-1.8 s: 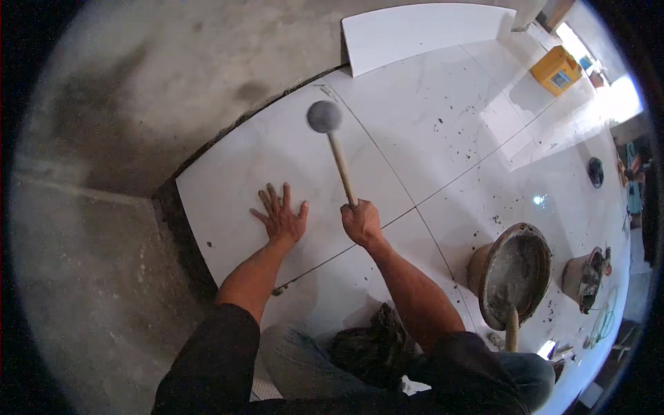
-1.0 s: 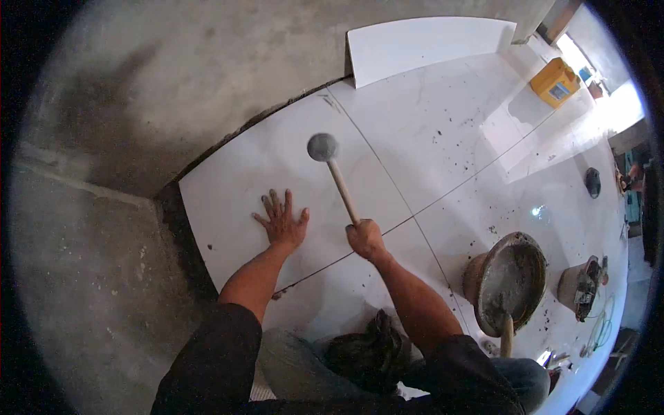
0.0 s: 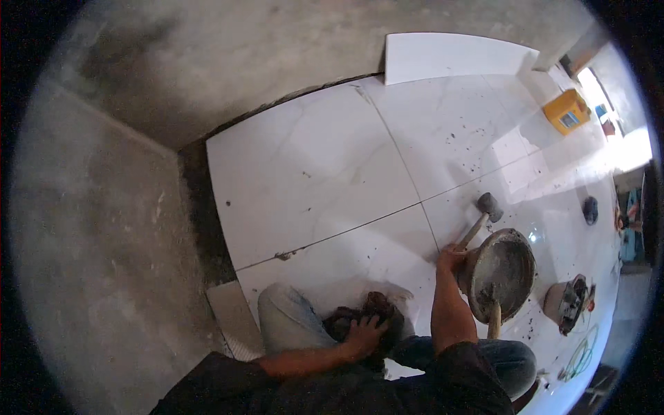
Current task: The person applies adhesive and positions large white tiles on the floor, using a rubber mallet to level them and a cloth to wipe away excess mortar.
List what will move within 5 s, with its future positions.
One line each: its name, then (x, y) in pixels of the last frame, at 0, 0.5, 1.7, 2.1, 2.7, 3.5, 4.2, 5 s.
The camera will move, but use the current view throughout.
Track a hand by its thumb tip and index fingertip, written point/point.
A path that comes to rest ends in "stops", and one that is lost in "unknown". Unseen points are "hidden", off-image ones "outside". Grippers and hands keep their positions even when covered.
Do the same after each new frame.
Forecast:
dark brown cloth: (368, 324) (379, 272) (390, 119) (423, 187) (407, 241) (285, 255) (337, 193) (316, 288)
left hand: (377, 342)/(387, 319) (387, 244)/(392, 231) (412, 291)/(412, 278) (407, 287)/(407, 270) (386, 309)/(394, 292) (310, 304)/(310, 288) (267, 302)/(248, 291) (262, 309)/(242, 297)
right hand: (453, 241)/(461, 248) (390, 251)/(393, 244) (375, 107)/(378, 101) (412, 178)/(411, 165) (409, 222)/(406, 219) (269, 266)/(264, 241) (329, 177)/(338, 153) (317, 290)/(304, 280)

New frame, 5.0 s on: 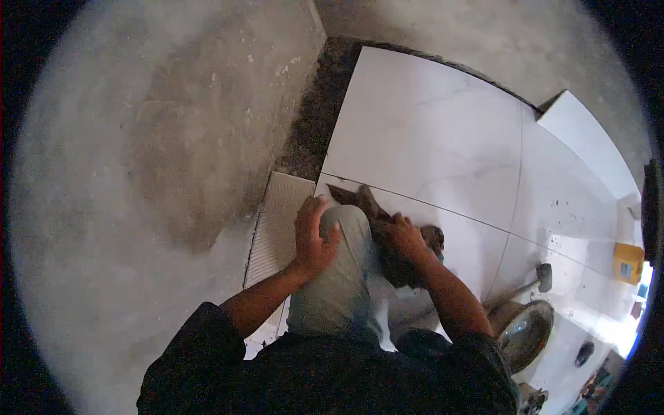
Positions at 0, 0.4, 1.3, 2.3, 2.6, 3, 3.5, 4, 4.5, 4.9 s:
rubber mallet with wooden handle: (530, 285) (530, 285) (530, 285) (530, 279) (530, 245) (474, 159) (460, 171) (454, 161) (463, 150) (476, 156)
dark brown cloth: (395, 241) (438, 285) (361, 188) (332, 242) stops
left hand: (338, 226)/(329, 203) (436, 316)/(440, 278) (326, 178)/(331, 173) (365, 152)/(357, 127) (394, 149)/(387, 124) (402, 166)/(398, 140) (400, 173)/(399, 147) unknown
right hand: (388, 243)/(382, 226) (451, 261)/(446, 251) (474, 266)/(478, 262) (506, 278)/(519, 286) (506, 257)/(511, 257) (464, 203)/(467, 206) (454, 211)/(458, 219) (453, 206)/(456, 214) (466, 198)/(465, 195) (464, 190)/(462, 201)

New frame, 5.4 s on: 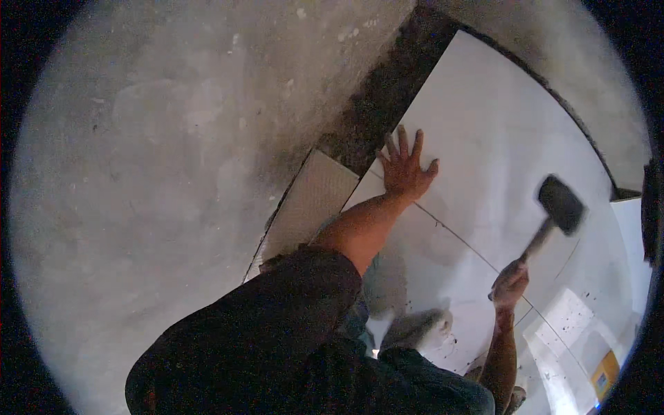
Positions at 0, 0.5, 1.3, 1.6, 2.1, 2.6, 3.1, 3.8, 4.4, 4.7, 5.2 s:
rubber mallet with wooden handle: (546, 229) (535, 229) (536, 218) (530, 242) (516, 224) (507, 215) (506, 313) (483, 337) (492, 341) (497, 334) (487, 329)
dark brown cloth: (275, 264) hidden hidden hidden hidden hidden (288, 292) (366, 247) (418, 252) (367, 252) (308, 291)
left hand: (434, 167)/(417, 136) (435, 163)/(418, 132) (444, 224)/(458, 199) (447, 220)/(463, 197) unknown
right hand: (517, 262)/(508, 271) (520, 262)/(508, 273) (521, 257)/(509, 270) (510, 267)/(503, 276) (512, 263)/(506, 269) (505, 252)/(503, 258) (470, 330)/(467, 331) (462, 354)/(449, 354) (464, 359)/(453, 361) (463, 351)/(455, 352) (462, 342)/(452, 342)

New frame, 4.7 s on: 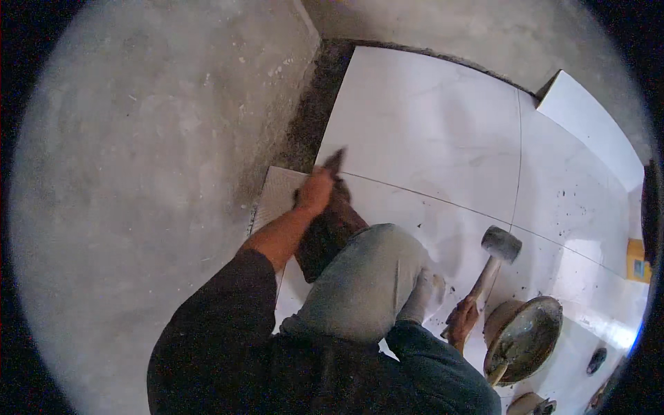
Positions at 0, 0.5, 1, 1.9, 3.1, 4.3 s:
rubber mallet with wooden handle: (491, 267) (480, 270) (485, 254) (438, 127) (452, 147) (466, 179)
dark brown cloth: (328, 223) (292, 286) (263, 294) hidden hidden hidden
left hand: (325, 185)/(323, 180) (293, 309)/(296, 301) (271, 176)/(267, 162) (388, 157)/(380, 131) (387, 161)/(377, 136) (342, 155)/(320, 143)
right hand: (467, 298)/(460, 304) (464, 293)/(454, 299) (467, 277)/(456, 288) (438, 176)/(445, 180) (452, 181)/(453, 195) (463, 215)/(460, 226)

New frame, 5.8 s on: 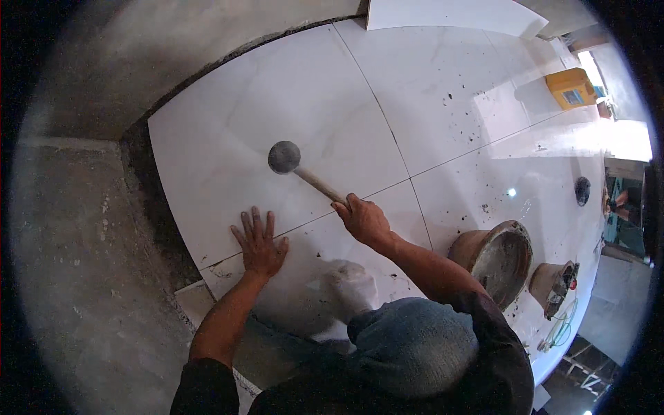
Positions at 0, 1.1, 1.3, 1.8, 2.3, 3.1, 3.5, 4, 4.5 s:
rubber mallet with wooden handle: (304, 174) (287, 204) (287, 204) (287, 204) (286, 202) (268, 199) (230, 205) (218, 220) (216, 219)
left hand: (283, 238)/(266, 212) (284, 261)/(262, 245) (260, 258)/(234, 251) (280, 256)/(251, 246) (231, 241)/(205, 246) (223, 258)/(204, 250) (220, 260)/(204, 259) (218, 258)/(202, 256) (219, 258)/(198, 253)
right hand: (336, 205)/(351, 209) (374, 214)/(386, 187) (386, 208)/(396, 183) (349, 223)/(351, 197) (343, 215)/(342, 202) (302, 219)/(316, 216) (278, 220)/(296, 213) (265, 228)/(282, 215) (260, 231)/(276, 219)

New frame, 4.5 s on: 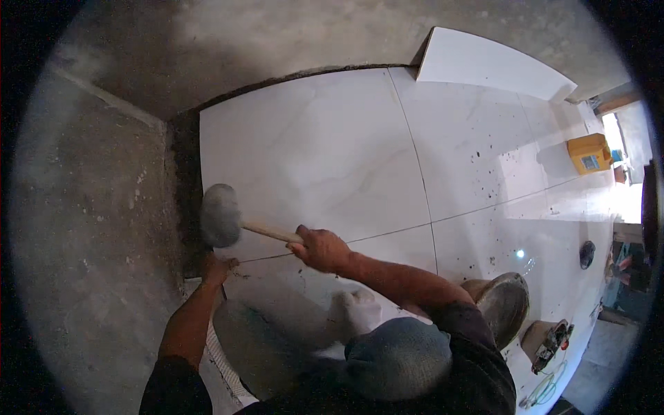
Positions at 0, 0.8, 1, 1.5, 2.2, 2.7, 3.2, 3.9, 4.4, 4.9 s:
rubber mallet with wooden handle: (252, 225) (268, 224) (260, 222) (232, 233) (253, 218) (321, 197) (359, 200) (327, 225) (296, 233) (298, 232)
left hand: (236, 263)/(216, 253) (233, 263)/(221, 258) (232, 265)/(221, 258) (220, 267)/(215, 265) (232, 265)/(226, 266) (225, 271)/(217, 261) (320, 272)/(285, 257) (319, 276)/(299, 253) (304, 274)/(285, 255) (301, 274)/(287, 254)
right hand: (292, 245)/(306, 238) (298, 249)/(310, 244) (293, 247)/(303, 242) (270, 264)/(279, 255) (296, 241)/(307, 237) (344, 235)/(351, 239) (385, 238)/(383, 255) (359, 252)/(367, 251) (338, 255)/(352, 250) (342, 254)/(354, 251)

